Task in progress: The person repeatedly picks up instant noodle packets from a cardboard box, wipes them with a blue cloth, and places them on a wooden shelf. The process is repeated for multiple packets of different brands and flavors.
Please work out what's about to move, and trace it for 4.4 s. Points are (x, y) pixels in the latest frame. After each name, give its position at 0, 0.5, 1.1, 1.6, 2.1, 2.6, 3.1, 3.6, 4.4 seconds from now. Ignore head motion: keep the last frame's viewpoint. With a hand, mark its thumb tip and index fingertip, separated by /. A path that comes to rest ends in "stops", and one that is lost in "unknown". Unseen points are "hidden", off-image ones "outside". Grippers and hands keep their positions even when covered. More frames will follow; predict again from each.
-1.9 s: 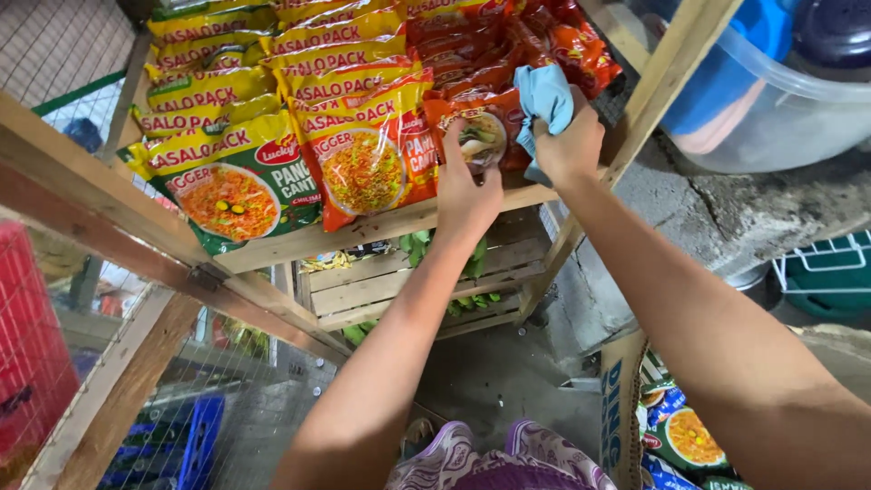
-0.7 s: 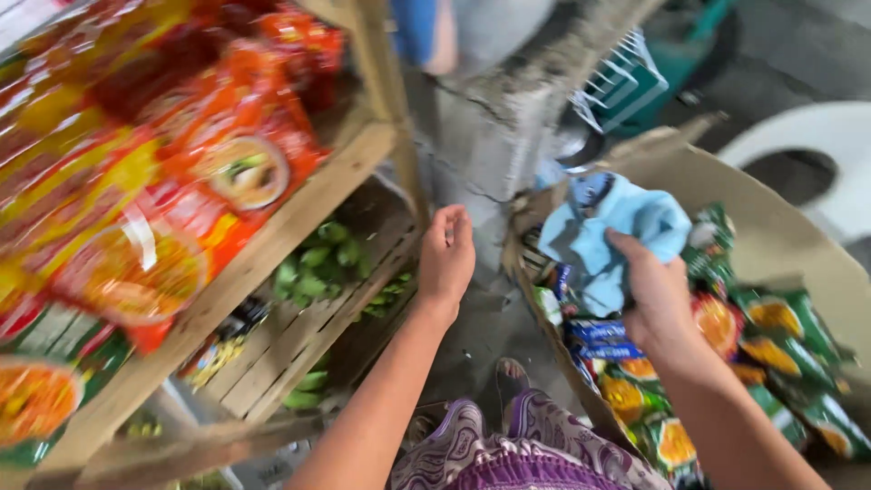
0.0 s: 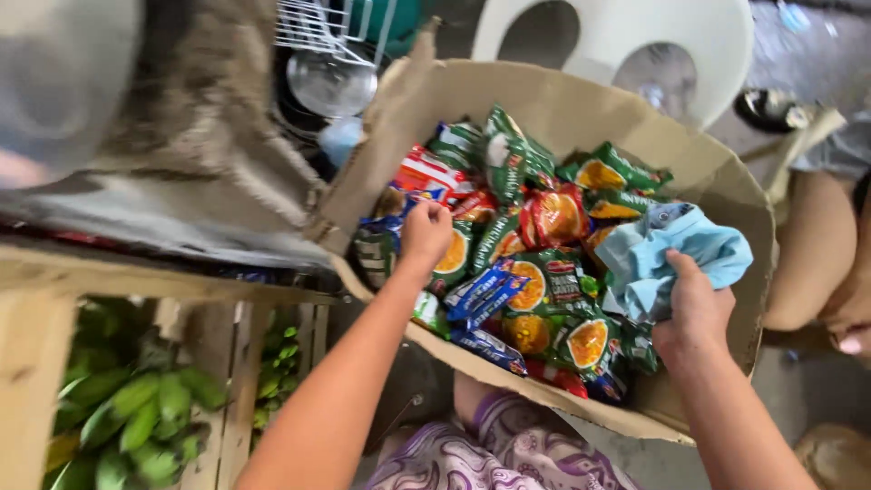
light blue cloth: (670, 259) (687, 290) (682, 310) (677, 314) (683, 301) (664, 291) (661, 296) (657, 300) (696, 294)
red pancit canton noodle packet: (553, 218) (553, 218) (553, 218) (553, 218) (568, 209) (570, 211) (588, 227) (577, 212) (562, 261)
green chilimansi noodle packet: (508, 158) (508, 158) (500, 152) (479, 155) (458, 178) stops
red noodle packet: (474, 207) (474, 207) (486, 201) (506, 196) (489, 201) stops
left hand: (442, 211)/(444, 214) (478, 191)/(470, 184) (486, 209)/(467, 185) (502, 218)/(483, 207) (567, 201)/(555, 196) (573, 221)/(572, 200) (606, 209)/(581, 209) (598, 225)/(572, 204) (511, 269)/(545, 263)
right hand: (671, 252)/(692, 252) (689, 287)/(715, 293) (678, 307)/(702, 309) (672, 311)/(698, 319) (679, 296)/(699, 300) (651, 274)/(685, 293) (645, 274)/(680, 293) (640, 282)/(672, 296) (681, 290)/(686, 275)

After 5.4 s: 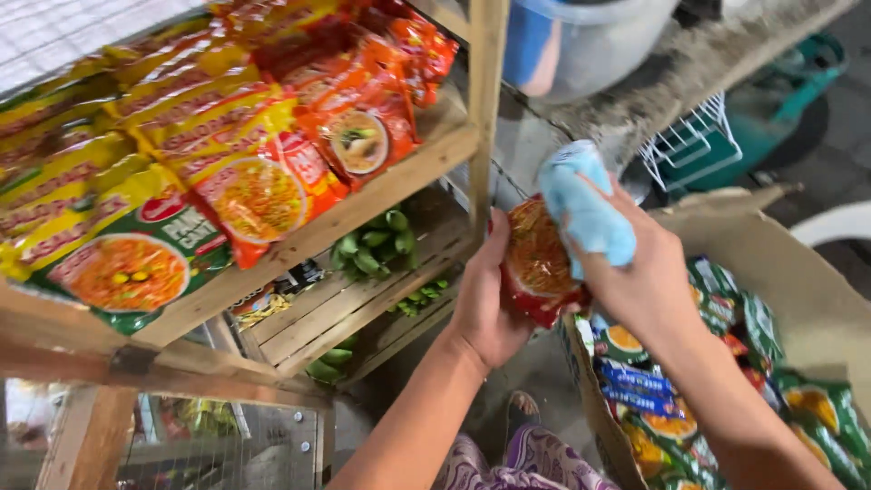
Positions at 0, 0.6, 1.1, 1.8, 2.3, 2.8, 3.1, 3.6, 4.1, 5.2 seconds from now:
light blue cloth: (585, 204) (460, 201) (480, 179) (487, 208) (376, 267) (331, 288) (262, 365) (365, 262) (400, 230) (262, 253)
red pancit canton noodle packet: (539, 261) (436, 256) (421, 247) (409, 239) (338, 311) (352, 351) (324, 315) (319, 283) (312, 279) (155, 322)
left hand: (498, 209)/(558, 207) (375, 206)/(447, 187) (352, 210)/(404, 200) (348, 220)/(378, 222) (295, 253)/(353, 259) (295, 270)/(349, 268) (258, 265)/(311, 256) (226, 266)/(289, 242) (224, 302)/(241, 287) (53, 326)/(69, 328)
right hand: (570, 239)/(574, 181) (474, 241)/(451, 168) (453, 205)/(471, 180) (462, 240)/(478, 190) (407, 307)/(361, 227) (364, 334)/(306, 267) (317, 423)/(215, 345) (310, 319)/(301, 251) (354, 259)/(352, 208) (216, 288)/(220, 248)

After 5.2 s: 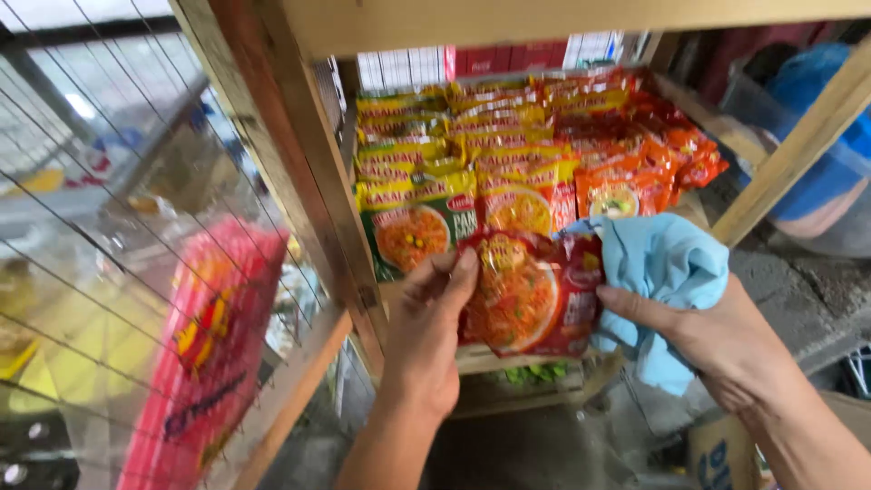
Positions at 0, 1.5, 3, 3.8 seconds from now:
light blue cloth: (659, 279) outside outside hidden
red pancit canton noodle packet: (528, 291) outside outside outside
left hand: (468, 263)/(471, 269) outside outside outside
right hand: (598, 288)/(609, 260) outside outside unknown

